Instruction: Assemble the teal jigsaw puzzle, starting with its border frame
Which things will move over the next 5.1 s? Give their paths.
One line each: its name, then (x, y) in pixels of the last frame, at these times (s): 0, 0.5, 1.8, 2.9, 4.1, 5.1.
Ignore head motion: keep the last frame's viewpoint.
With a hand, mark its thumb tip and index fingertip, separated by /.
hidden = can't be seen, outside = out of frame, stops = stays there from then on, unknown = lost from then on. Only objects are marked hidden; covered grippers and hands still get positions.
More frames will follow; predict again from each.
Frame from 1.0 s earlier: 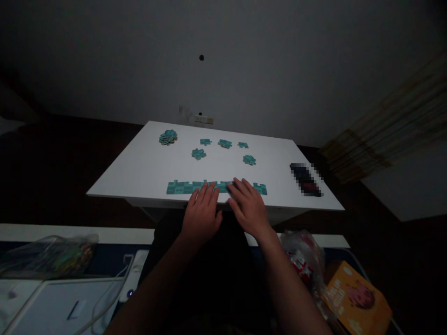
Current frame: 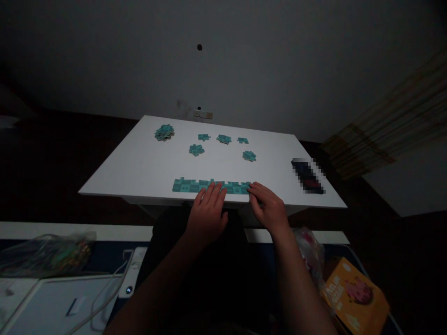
teal edge puzzle piece: (249, 155) (249, 155) (254, 145) (259, 141) (245, 158) (251, 168)
left hand: (224, 211)/(226, 190) (224, 211)/(226, 190) (234, 173)/(230, 175) (239, 165)/(241, 164) (240, 168)/(240, 163) (237, 163)/(236, 163)
right hand: (251, 196)/(243, 191) (252, 197)/(244, 193) (245, 154)/(243, 140) (250, 144)/(254, 143) (247, 158)/(249, 159) (251, 169)/(250, 168)

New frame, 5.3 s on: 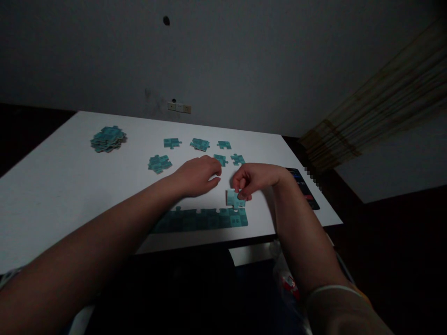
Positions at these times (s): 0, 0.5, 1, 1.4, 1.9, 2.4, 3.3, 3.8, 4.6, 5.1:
teal edge puzzle piece: (235, 198) (235, 199) (239, 181) (239, 181) (239, 181) (240, 181) (242, 192) (245, 189) stops
right hand: (240, 203)/(238, 196) (240, 203)/(239, 197) (239, 168)/(246, 174) (236, 166)/(239, 157) (242, 186)/(231, 172) (236, 185)/(232, 176) (244, 192)/(241, 187) (235, 163)/(236, 155) (245, 162)/(242, 162) (230, 172)/(219, 157)

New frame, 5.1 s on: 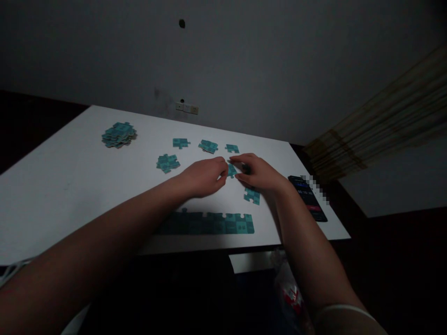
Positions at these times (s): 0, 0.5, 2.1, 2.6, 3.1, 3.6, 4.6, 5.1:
teal edge puzzle piece: (252, 195) (252, 195) hidden (246, 187) (246, 185) (242, 183) (240, 191) (240, 191)
teal edge puzzle piece: (247, 167) (247, 167) (247, 167) (247, 167) (247, 167) (247, 167) (247, 167) (238, 176)
teal edge puzzle piece: (231, 170) (230, 173) (243, 205) stops
left hand: (224, 177)/(224, 178) (218, 172)/(216, 175) (229, 185)/(224, 186) (231, 220)/(238, 222) (233, 216)/(233, 219) unknown
right hand: (237, 176)/(227, 160) (232, 181)/(235, 172) (242, 192)/(245, 185) (252, 184)/(254, 181) (246, 192)/(249, 181) (245, 185)/(245, 179) (242, 173)/(239, 164) (236, 175)/(233, 172)

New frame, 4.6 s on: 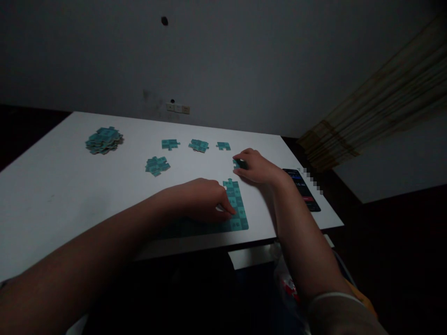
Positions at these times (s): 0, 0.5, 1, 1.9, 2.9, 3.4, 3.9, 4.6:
teal edge puzzle piece: (239, 164) (229, 173) stops
teal corner puzzle piece: (223, 146) (223, 146) (223, 146) (223, 152) (227, 165) stops
teal edge puzzle piece: (157, 166) (157, 166) (157, 166) (157, 166) (157, 166) (157, 166) (152, 171) (144, 178)
left hand: (225, 217)/(234, 217) (227, 216)/(233, 218) (226, 216)/(234, 218) (226, 216)/(234, 218) (228, 216)/(235, 218) (225, 206)/(221, 211) (189, 161)/(187, 164) (151, 188)/(159, 180)
right hand: (235, 170)/(232, 162) (228, 173)/(225, 170) (229, 177)/(223, 172) (228, 157)/(221, 152) (227, 163)/(224, 158) unknown

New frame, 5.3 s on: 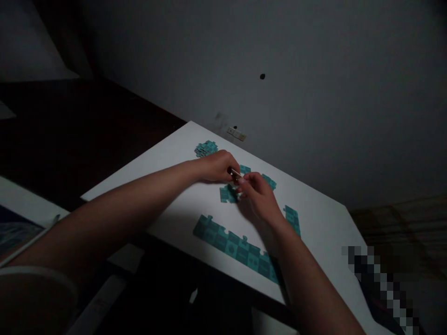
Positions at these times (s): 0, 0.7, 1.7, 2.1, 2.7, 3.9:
teal edge puzzle piece: (236, 175) (225, 198) (211, 212) (209, 216) (210, 213) hidden
left hand: (229, 179)/(237, 181) (230, 170)/(239, 170) (228, 172)/(236, 175) (228, 173)/(236, 176) (228, 173)/(236, 176) (228, 179)/(243, 172)
right hand: (234, 180)/(241, 183) (230, 197)/(232, 190) (217, 212)/(218, 206) (216, 215)/(219, 213) (216, 215)/(212, 202) (238, 186)/(241, 171)

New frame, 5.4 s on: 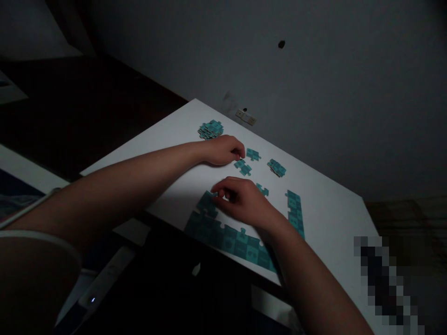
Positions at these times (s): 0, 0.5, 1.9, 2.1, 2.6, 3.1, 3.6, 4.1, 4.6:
teal edge puzzle piece: (262, 191) (262, 191) (262, 191) (262, 191) (262, 191) (262, 191) (262, 191) (257, 191) (235, 181)
teal edge puzzle piece: (207, 204) (214, 202) (215, 195) (215, 195) (214, 199) stops
left hand: (232, 158)/(243, 160) (245, 257)/(252, 250) (222, 258)/(231, 230) (218, 256)/(237, 234) (215, 257)/(229, 228) (215, 258)/(228, 227) (210, 243)/(219, 213) stops
right hand: (214, 201)/(211, 196) (224, 190)/(221, 191) (219, 200)/(216, 184) (221, 202)/(217, 185) (217, 197)/(210, 184) (218, 197)/(210, 193) (228, 185)/(221, 180) (256, 197)/(257, 186) (236, 181)/(232, 166)

